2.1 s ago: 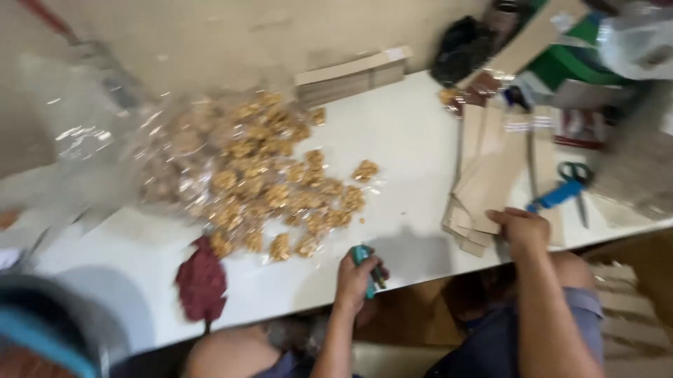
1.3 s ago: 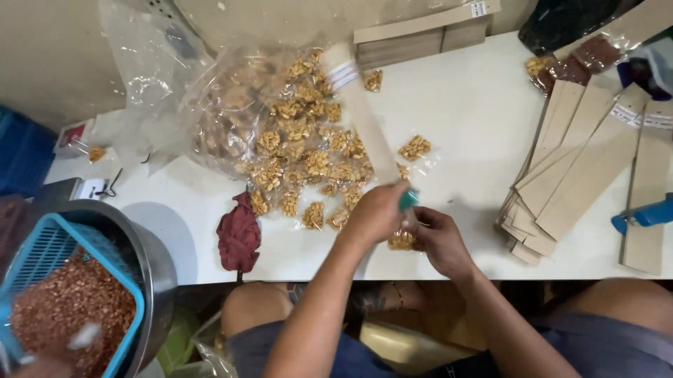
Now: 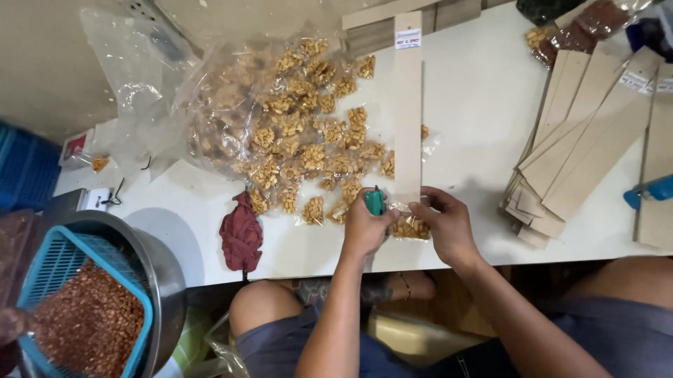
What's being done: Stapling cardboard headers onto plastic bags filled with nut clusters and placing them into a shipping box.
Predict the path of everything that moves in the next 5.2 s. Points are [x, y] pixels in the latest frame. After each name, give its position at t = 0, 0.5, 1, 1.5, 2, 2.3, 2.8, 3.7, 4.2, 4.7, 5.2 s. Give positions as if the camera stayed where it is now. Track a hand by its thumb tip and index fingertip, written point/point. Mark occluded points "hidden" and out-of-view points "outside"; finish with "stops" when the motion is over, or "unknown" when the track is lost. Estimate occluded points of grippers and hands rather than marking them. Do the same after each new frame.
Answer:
teal stapler: [373, 202] [368, 209] [392, 180] [405, 158] [401, 176] [393, 188] [399, 174] [388, 217] [397, 169] [398, 124] [401, 153]
labeled cardboard strip: [408, 113] [399, 113] [405, 113] [457, 134] [438, 100] [428, 116] [416, 113] [431, 126] [405, 127] [467, 136] [457, 133]
small nut packet: [410, 227] [409, 228] [413, 222] [440, 212] [434, 225] hidden hidden hidden hidden [449, 237] [443, 246]
small nut packet: hidden hidden hidden [409, 183] [433, 208] [430, 215] [424, 222] hidden hidden hidden hidden
small nut packet: hidden hidden hidden hidden hidden hidden hidden [425, 212] [418, 217] [449, 206] hidden
small nut packet: [425, 133] [425, 133] [425, 133] [425, 133] [425, 133] [425, 133] [425, 133] [425, 133] [425, 133] [420, 140] [443, 200]
left hand: [396, 214]/[383, 199] [397, 215]/[384, 203] [396, 152]/[401, 163] [398, 184]/[405, 160] [422, 191]/[411, 179] [412, 192]/[404, 187] [405, 148]/[415, 160] [413, 226]/[398, 222] [399, 145]/[407, 157] [412, 140]/[406, 129] [422, 156]/[413, 159]
right hand: [411, 206]/[417, 193] [407, 208]/[415, 191] [417, 207]/[423, 195] [438, 185]/[445, 181] [432, 193]/[435, 193] [428, 199]/[431, 198] [425, 207]/[429, 201] [430, 194]/[430, 195] [429, 195]/[428, 196] [476, 161]/[467, 171] [450, 184]/[451, 189]

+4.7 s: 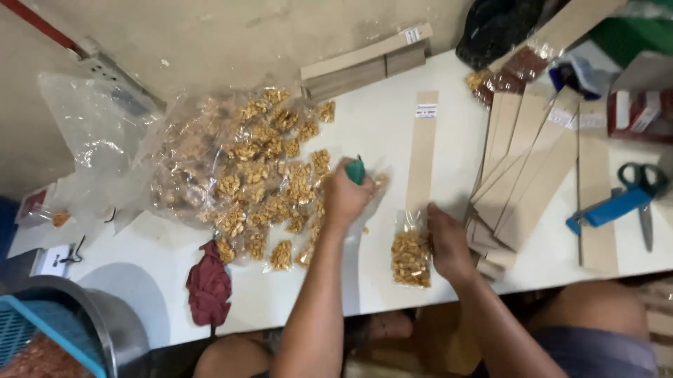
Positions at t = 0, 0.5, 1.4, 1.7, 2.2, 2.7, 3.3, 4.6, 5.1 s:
teal stapler: [355, 170] [361, 197] [369, 221] [353, 232] [359, 239] [345, 205] [306, 193] [339, 183] [319, 201]
labeled cardboard strip: [420, 178] [411, 174] [383, 191] [390, 194] [390, 195] [376, 193] [391, 207] [387, 204] [392, 215]
small nut packet: [412, 277] [410, 285] [394, 291] [398, 296] [401, 294] [403, 296] [396, 309] [397, 313] [397, 319]
small nut packet: [376, 184] [404, 243] hidden hidden hidden hidden hidden hidden hidden
small nut packet: hidden hidden [376, 202] [390, 234] [393, 232] [383, 238] [389, 243] hidden hidden
left hand: [369, 184]/[364, 174] [380, 199]/[373, 202] [372, 231]/[364, 215] [378, 232]/[364, 228] [384, 245]/[372, 242] [343, 180]/[353, 190] [314, 202]/[307, 194] [363, 176]/[364, 187] [312, 210]/[319, 198]
right hand: [429, 202]/[424, 210] [411, 223]/[412, 228] [408, 196]/[392, 215] [382, 213]/[390, 224] [393, 219]/[393, 223] [386, 227]/[387, 224] [401, 208]/[396, 217] [387, 219]/[390, 215] [397, 212]/[395, 209]

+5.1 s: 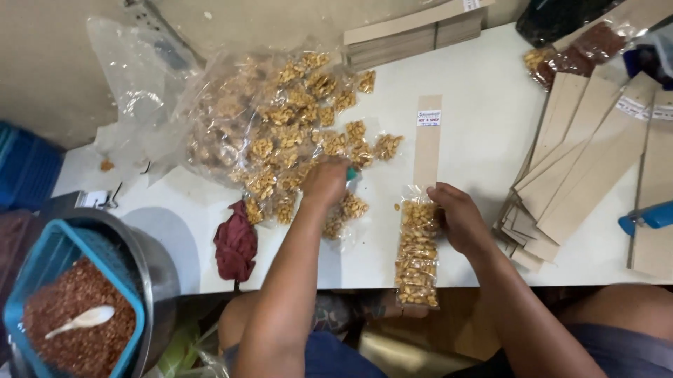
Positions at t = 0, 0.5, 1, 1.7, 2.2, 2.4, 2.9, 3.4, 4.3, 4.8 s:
teal stapler: [350, 173] [394, 182] [403, 163] [427, 210] [407, 157] [400, 156] [407, 167] [413, 151] [404, 158] [426, 136]
labeled cardboard strip: [424, 195] [428, 198] [421, 199] [426, 203] [422, 207] [421, 209] [433, 212] [432, 214] [432, 223] [436, 222]
small nut packet: [388, 146] [388, 146] [388, 146] [388, 146] [388, 146] [388, 146] [388, 146] [388, 146] [387, 143] [446, 185]
small nut packet: hidden [424, 200] [419, 218] hidden hidden hidden hidden hidden hidden hidden
small nut packet: [354, 206] [354, 206] [354, 206] [430, 222] [427, 214] [424, 209] hidden hidden hidden hidden
small nut packet: hidden [361, 157] [361, 157] [361, 157] [361, 157] [361, 157] [442, 191] [436, 198] [439, 207] hidden
left hand: [343, 181]/[350, 171] [416, 201]/[402, 189] [408, 136]/[412, 152] [416, 211]/[427, 201] [416, 131]/[423, 149] [421, 146]/[419, 157] [429, 183]/[423, 175] [434, 167]/[424, 159] [396, 162]/[395, 158] [444, 148]/[431, 142]
right hand: [430, 192]/[428, 190] [436, 186]/[429, 191] [423, 194]/[419, 190] [445, 180]/[430, 188] [430, 196]/[430, 194] [432, 198]/[431, 197] [459, 173]/[447, 179] [446, 186]/[444, 184] [453, 187]/[450, 185] [461, 171]/[460, 186]

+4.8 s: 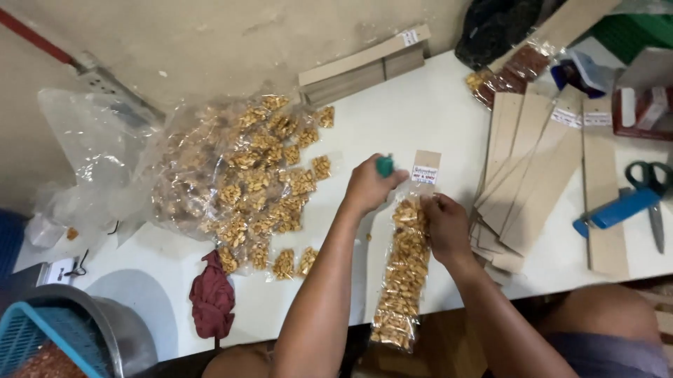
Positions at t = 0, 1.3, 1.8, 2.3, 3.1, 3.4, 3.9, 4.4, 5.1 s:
teal stapler: [385, 166] [329, 277] [318, 316] [328, 323] [336, 300] [333, 273] [340, 263] [335, 282] [318, 254]
labeled cardboard strip: [408, 247] [466, 235] outside outside hidden hidden hidden hidden hidden
labeled cardboard strip: [543, 170] [543, 170] [543, 170] [543, 170] [539, 174] [390, 160] [360, 172] [359, 180] [355, 183]
small nut packet: [410, 211] [455, 248] outside hidden hidden hidden hidden hidden hidden
small nut packet: [307, 261] [307, 261] [307, 261] [307, 261] [307, 261] [314, 258] [376, 279] [376, 293] [370, 298]
left hand: [403, 176]/[391, 171] [340, 256]/[341, 260] [327, 295]/[327, 300] [340, 297]/[340, 305] [347, 306]/[336, 292] [330, 282]/[324, 271] [363, 268]/[351, 261] [357, 281]/[346, 274] [316, 258]/[313, 256]
right hand: [425, 194]/[426, 209] [458, 224]/[461, 226] outside [614, 344]/[623, 336] [518, 239]/[538, 227] [400, 249]/[402, 243] [370, 260]/[374, 252] [369, 269]/[371, 251] [368, 277]/[368, 265]

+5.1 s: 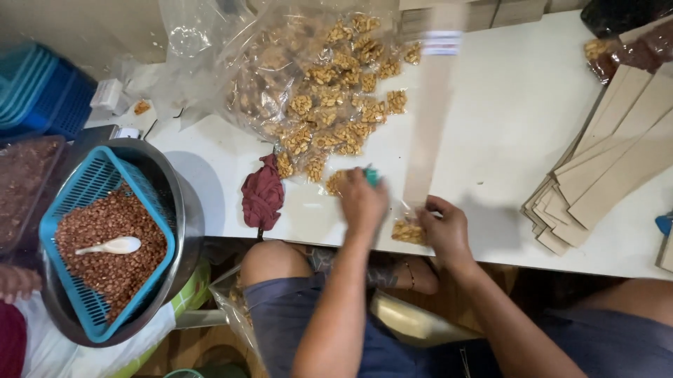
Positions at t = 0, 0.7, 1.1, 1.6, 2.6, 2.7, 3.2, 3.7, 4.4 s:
teal stapler: [371, 176] [392, 200] [370, 191] [378, 189] [396, 181] [393, 179] [380, 181] [378, 173] [339, 139]
labeled cardboard strip: [431, 116] [420, 127] [426, 141] [426, 147] [412, 115] [399, 118] [426, 146] [429, 126] [443, 133]
small nut packet: [336, 184] [414, 226] [410, 218] [410, 217] [410, 228] [408, 227] [421, 218] hidden hidden
small nut packet: [314, 168] [314, 168] [314, 168] [314, 168] [314, 168] [314, 168] [389, 159] [421, 211] [432, 195]
left hand: [369, 180]/[365, 178] [403, 212]/[398, 197] [398, 199]/[381, 196] [403, 202]/[390, 188] [397, 150]/[402, 166] [397, 151]/[402, 166] [378, 184]/[380, 171] [394, 161]/[393, 169] [337, 141]/[331, 134]
right hand: [417, 208]/[419, 198] [406, 207]/[412, 204] [406, 206]/[416, 198] [407, 209]/[417, 195] [413, 207]/[414, 202] [411, 207]/[412, 201] [448, 174]/[429, 192] [423, 193]/[425, 197] [438, 171]/[438, 173]

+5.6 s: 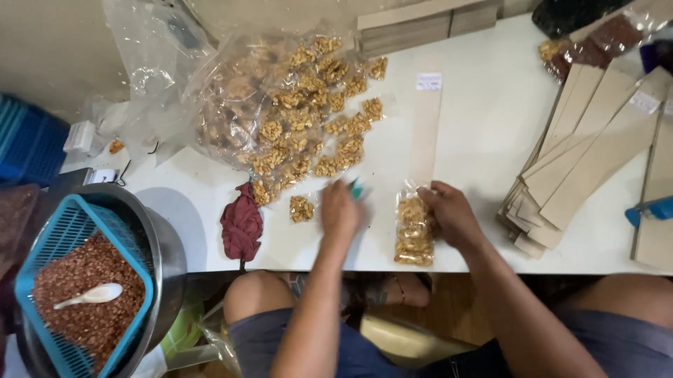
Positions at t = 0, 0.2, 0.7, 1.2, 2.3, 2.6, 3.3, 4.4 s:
teal stapler: [355, 190] [322, 203] [403, 160] [394, 164] [401, 227] [393, 223] [356, 222] [371, 204]
labeled cardboard strip: [423, 155] [424, 159] [418, 163] [409, 154] [420, 182] stops
small nut packet: [302, 208] [330, 208] [413, 208] [415, 212] [415, 193] stops
left hand: [356, 200]/[350, 196] [325, 212]/[319, 205] [404, 178]/[403, 163] [397, 133]/[405, 147] [330, 227]/[329, 233] [375, 223]/[384, 214] [342, 224]/[345, 216] [301, 214]/[296, 203]
right hand: [420, 193]/[418, 192] [429, 184]/[427, 188] [418, 189]/[418, 191] [418, 196]/[415, 191] [401, 237]/[416, 222] [395, 236]/[404, 184] outside [313, 192]/[319, 189]

